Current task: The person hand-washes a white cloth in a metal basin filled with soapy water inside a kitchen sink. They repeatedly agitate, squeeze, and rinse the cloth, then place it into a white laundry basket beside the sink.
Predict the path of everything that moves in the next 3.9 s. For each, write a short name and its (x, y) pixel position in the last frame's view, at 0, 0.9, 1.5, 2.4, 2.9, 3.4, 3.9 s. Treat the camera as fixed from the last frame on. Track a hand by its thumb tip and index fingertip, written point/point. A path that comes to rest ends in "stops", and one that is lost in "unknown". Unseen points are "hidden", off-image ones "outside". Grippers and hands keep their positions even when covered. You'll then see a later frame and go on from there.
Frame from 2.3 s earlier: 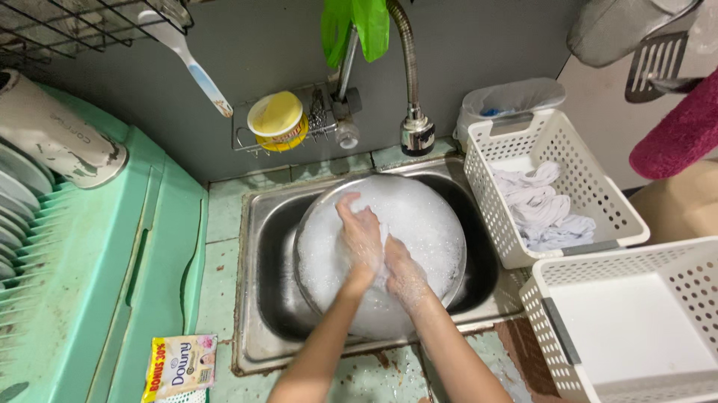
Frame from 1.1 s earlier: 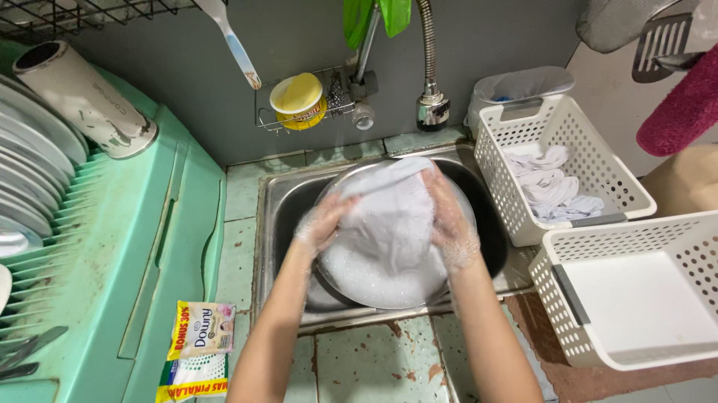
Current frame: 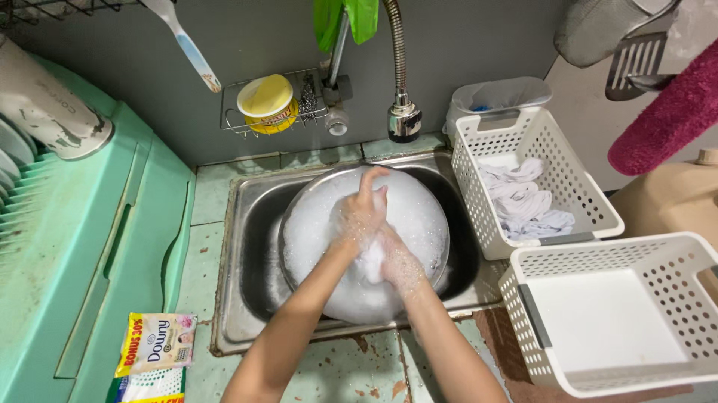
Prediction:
white cloth: (371, 255) (373, 249) (377, 217) (356, 209) (385, 214) (352, 206) (370, 203)
left hand: (385, 189)/(384, 172) (380, 193)/(371, 168) (391, 214)/(384, 197) (350, 169)/(352, 155) (355, 248)/(355, 234) (333, 179)/(339, 179) (403, 216)/(396, 220)
right hand: (373, 229)/(365, 212) (367, 248)/(366, 215) (383, 204)/(366, 191) (356, 235)/(353, 214) (402, 181)/(391, 169) (374, 215)/(366, 202) (373, 198)/(364, 186)

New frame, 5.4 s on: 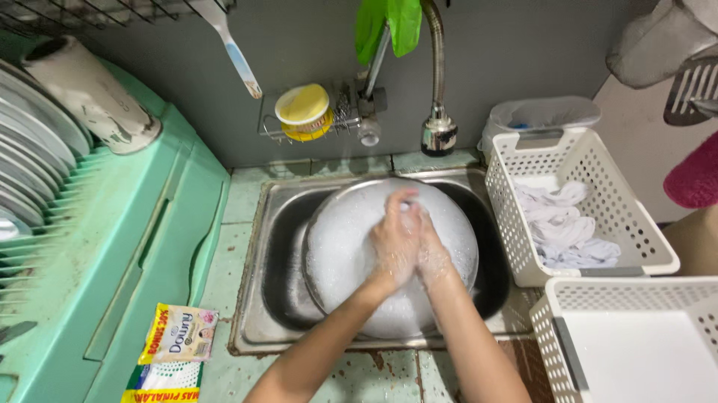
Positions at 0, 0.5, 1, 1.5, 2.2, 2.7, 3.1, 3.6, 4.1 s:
white cloth: (408, 218) (404, 223) (370, 215) (390, 217) (402, 225) (394, 213) (404, 209) (398, 218) (392, 249)
left hand: (412, 206)/(409, 190) (424, 217)/(422, 203) (357, 143)/(365, 140) (371, 237)/(368, 228) (408, 229)/(403, 223) (429, 217)/(424, 200) (437, 219)/(431, 201) (428, 218)/(427, 201) (392, 206)/(385, 192)
right hand: (400, 204)/(386, 213) (412, 206)/(393, 212) (370, 250)/(383, 231) (406, 197)/(398, 192) (412, 179)/(384, 189) (416, 198)/(391, 195) (422, 188)/(396, 189) (415, 202)/(395, 206) (395, 205)/(374, 214)

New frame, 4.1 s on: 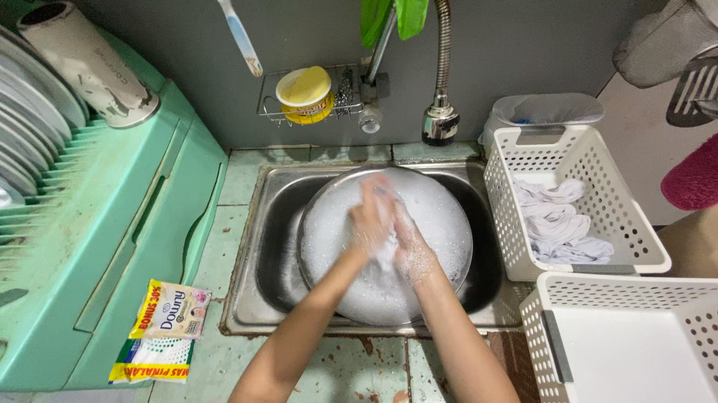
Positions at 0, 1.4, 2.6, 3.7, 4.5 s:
white cloth: (387, 241) (368, 216) (393, 237) stops
left hand: (389, 198)/(383, 184) (345, 194)/(355, 184) (399, 199)/(393, 207) (385, 186)/(387, 193) (399, 188)/(399, 194)
right hand: (393, 197)/(371, 206) (379, 240)/(377, 221) (405, 204)/(378, 215) (401, 208)/(384, 216) (411, 208)/(387, 215)

